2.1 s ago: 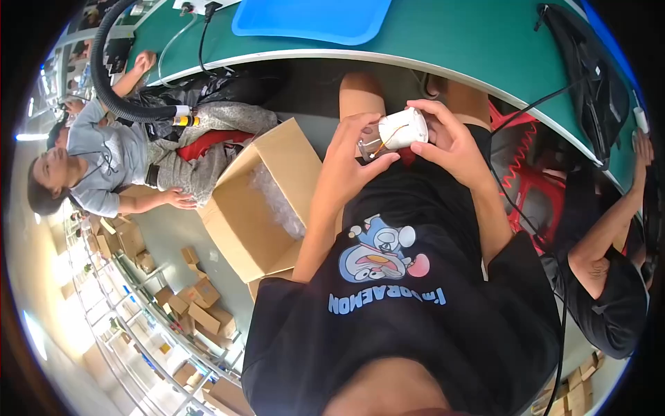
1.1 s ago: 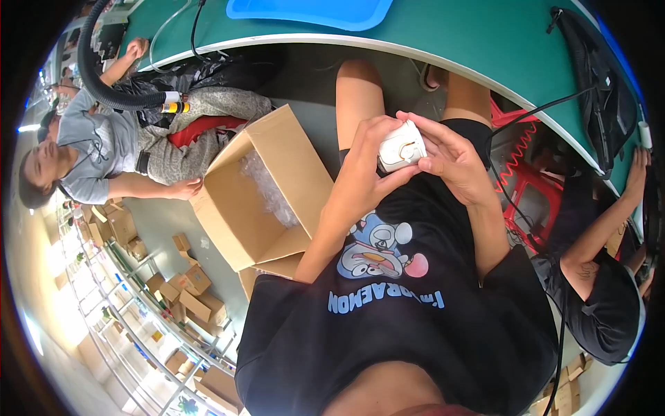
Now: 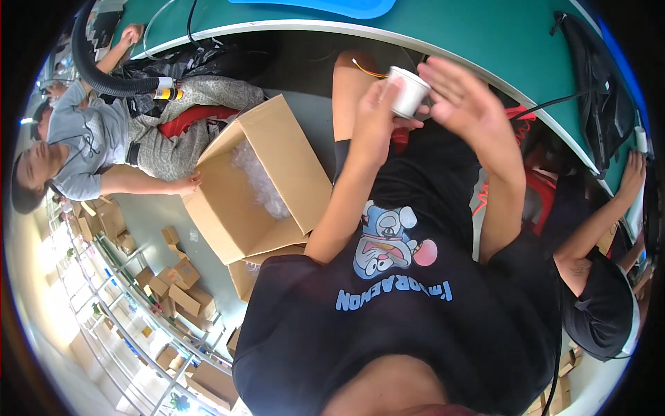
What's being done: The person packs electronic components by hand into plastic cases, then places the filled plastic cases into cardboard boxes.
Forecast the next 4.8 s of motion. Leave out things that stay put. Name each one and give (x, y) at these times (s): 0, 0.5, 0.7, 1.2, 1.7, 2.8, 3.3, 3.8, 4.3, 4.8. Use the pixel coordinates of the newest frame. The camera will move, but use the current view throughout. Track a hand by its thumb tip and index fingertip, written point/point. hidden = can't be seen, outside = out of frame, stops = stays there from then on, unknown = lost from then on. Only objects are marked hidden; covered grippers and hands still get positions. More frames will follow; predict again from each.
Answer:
white cylindrical component with wire: (406, 92) (387, 95) (393, 98) (398, 104) (420, 85) (446, 101) (388, 79) (480, 92) (521, 63) hidden
clear plastic case: (404, 97) (386, 102) (392, 105) (397, 111) (419, 92) (432, 101) (380, 81) (477, 91) (518, 54) hidden
left hand: (395, 77)/(409, 81) (357, 80)/(418, 92) (356, 81)/(419, 86) (356, 83)/(422, 88) (383, 68)/(432, 77) (416, 159)/(398, 93) (424, 96)/(412, 67) (436, 89)/(446, 93) (431, 113)/(436, 125) (383, 115)/(381, 115)
right hand: (442, 101)/(433, 63) (456, 105)/(451, 83) (434, 125)/(431, 93) (428, 146)/(428, 116) (437, 152)/(440, 149) (457, 131)/(462, 67) (456, 121)/(461, 73) (528, 123)/(505, 69) (549, 82)/(506, 56) unknown

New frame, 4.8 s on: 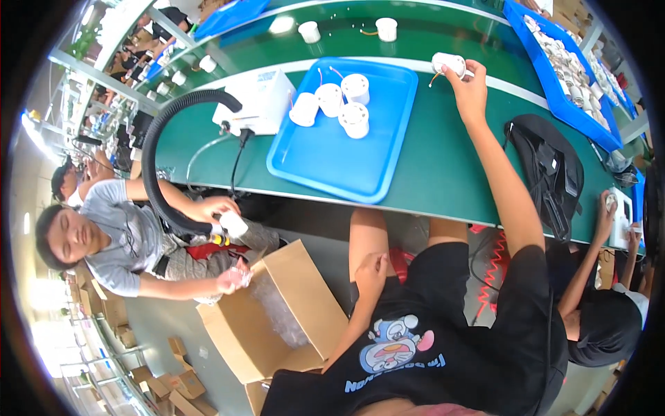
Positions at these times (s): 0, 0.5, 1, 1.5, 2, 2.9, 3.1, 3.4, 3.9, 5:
white cylindrical component with wire: (449, 64) (441, 31) (416, 33) stops
clear plastic case: (444, 63) (441, 30) (416, 33) stops
white cylindrical component with wire: (354, 120) (354, 120) (354, 120) (357, 121) (376, 104) (281, 244) (270, 217) (258, 225) (428, 264) (405, 269)
clear plastic case: hidden hidden hidden hidden hidden (296, 318) (287, 340) (283, 343) (257, 227) (262, 227)
left hand: (387, 257)/(384, 257) (381, 249)/(379, 250) (381, 244)/(380, 245) (371, 252)/(372, 250) (300, 309)/(294, 310) (295, 319)/(300, 316) (287, 349)/(288, 344) (279, 354)/(278, 340) (242, 232)/(258, 221) (265, 220)/(254, 222)
right hand: (447, 66)/(465, 61) (437, 36)/(459, 25) (448, 67)/(458, 61) (357, 105)/(364, 86) (378, 93)/(385, 69) (287, 214)/(278, 232) (273, 202)/(267, 213) (258, 208)/(253, 218) (435, 244)/(418, 252) (414, 250)/(399, 255)

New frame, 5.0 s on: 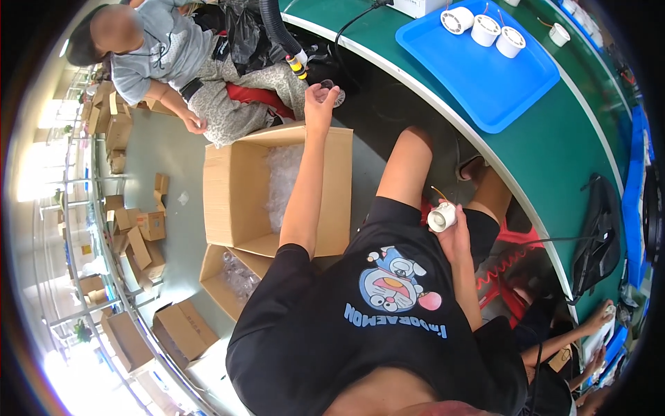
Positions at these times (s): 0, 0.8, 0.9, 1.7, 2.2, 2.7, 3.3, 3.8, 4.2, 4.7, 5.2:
white cylindrical component with wire: (442, 216) (460, 206) (455, 200) (456, 210) (451, 206) (453, 204) (459, 203) (460, 198) (458, 191) (464, 207) (545, 207)
clear plastic case: (329, 94) (420, 189) (431, 192) (439, 207) (447, 209) (449, 208) (454, 207) (457, 202) (456, 196) (463, 209) (541, 208)
left hand: (339, 89)/(324, 85) (426, 209)/(437, 171) (432, 215)/(444, 177) (449, 235)/(458, 186) (457, 230)/(462, 187) (456, 225)/(457, 185) (463, 225)/(461, 183) (466, 216)/(462, 182) (453, 181)/(465, 190) (463, 221)/(466, 184) (442, 208)/(437, 179)
right hand: (459, 205)/(443, 200) (463, 227)/(465, 198) (463, 223)/(465, 194) (476, 232)/(482, 190) (476, 220)/(476, 189) (462, 218)/(471, 190) (460, 218)/(477, 186) (447, 213)/(469, 180) (504, 202)/(495, 182) (485, 213)/(475, 195) (565, 218)/(551, 184)

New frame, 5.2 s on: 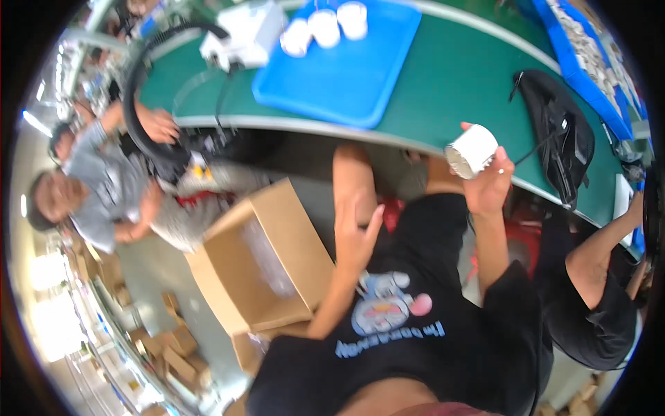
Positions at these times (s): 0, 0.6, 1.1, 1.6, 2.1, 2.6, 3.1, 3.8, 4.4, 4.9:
white cylindrical component with wire: (472, 151) outside outside stops
clear plastic case: (465, 156) outside outside stops
white cylindrical component with wire: (352, 20) (352, 20) (352, 20) (344, 31) (401, 3) (537, 69) (453, 54) (445, 79) (436, 97) (435, 104)
clear plastic case: hidden hidden hidden hidden hidden hidden (290, 267) (334, 252) (321, 242) (324, 230)
left hand: (382, 213)/(361, 192) (363, 214)/(347, 200) (365, 204)/(352, 195) (343, 211)/(335, 206) (292, 261)/(295, 260) (313, 244)/(313, 244) (286, 271)/(286, 271) (343, 252)/(332, 240) (329, 234)/(325, 235) (336, 223)/(332, 225)
right hand: (501, 145)/(469, 122) outside outside (358, 24)/(341, 5) outside (525, 53)/(536, 39) (456, 47)/(468, 27) (457, 70)/(452, 57) (432, 97)/(437, 76) (430, 107)/(437, 82)

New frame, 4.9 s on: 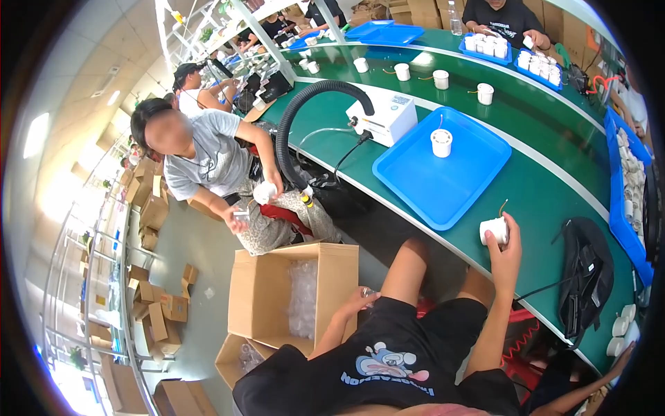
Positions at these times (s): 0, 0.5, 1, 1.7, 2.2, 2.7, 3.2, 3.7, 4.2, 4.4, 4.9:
white cylindrical component with wire: (495, 231) (498, 229) (461, 248) (358, 238) (433, 275) (423, 279) (417, 291) (418, 292) (427, 288) (428, 290) (418, 267)
clear plastic case: (367, 296) (338, 225) (323, 228) (343, 298) (390, 256) (397, 277) (402, 292) (406, 295) (420, 290) (422, 292) (414, 272)
left hand: (380, 296)/(375, 296) (350, 229)/(333, 218) (324, 223)/(330, 222) (335, 297)/(345, 288) (396, 271)/(398, 242) (405, 296)/(412, 263) (414, 310)/(420, 274) (416, 311)/(421, 276) (429, 303)/(425, 273) (429, 303)/(427, 274) (400, 258)/(433, 270)
right hand: (491, 233)/(504, 215) (493, 228)/(505, 212) (453, 249)/(464, 227) (357, 228)/(352, 226) (430, 287)/(427, 264) (428, 294)/(429, 269) (425, 304)/(433, 270) (423, 304)/(431, 271) (409, 301)/(430, 265) (412, 301)/(431, 269) (461, 283)/(461, 269)

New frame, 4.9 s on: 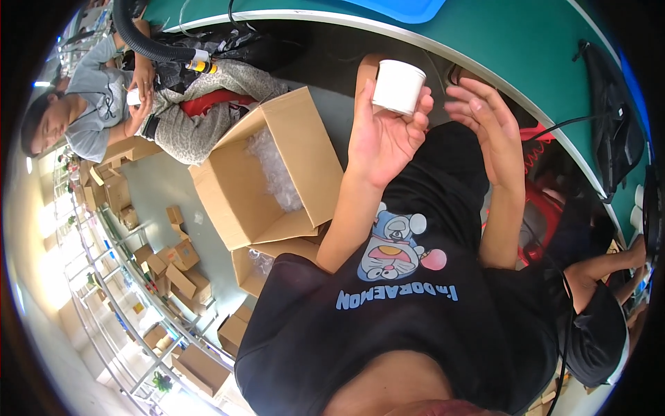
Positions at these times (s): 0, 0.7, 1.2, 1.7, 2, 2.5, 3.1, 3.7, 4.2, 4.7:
white cylindrical component with wire: (398, 86) (463, 101) hidden hidden hidden hidden hidden hidden hidden hidden
clear plastic case: (396, 95) (453, 103) hidden hidden hidden hidden hidden hidden hidden hidden
white cylindrical component with wire: outside outside outside outside outside outside outside outside (303, 56) (261, 64)
clear plastic case: hidden hidden hidden hidden hidden hidden hidden hidden (306, 187) (294, 205)
left hand: (367, 80)/(423, 87) (455, 140)/(427, 68) (412, 90)/(377, 68) (387, 75)/(378, 68) (411, 78)/(398, 69) (416, 61)/(402, 64) (306, 160)/(308, 159) (334, 149)/(334, 149) (311, 190)/(308, 198) (301, 203)/(288, 210)
right hand: (474, 102)/(464, 81) (490, 123)/(478, 72) unknown

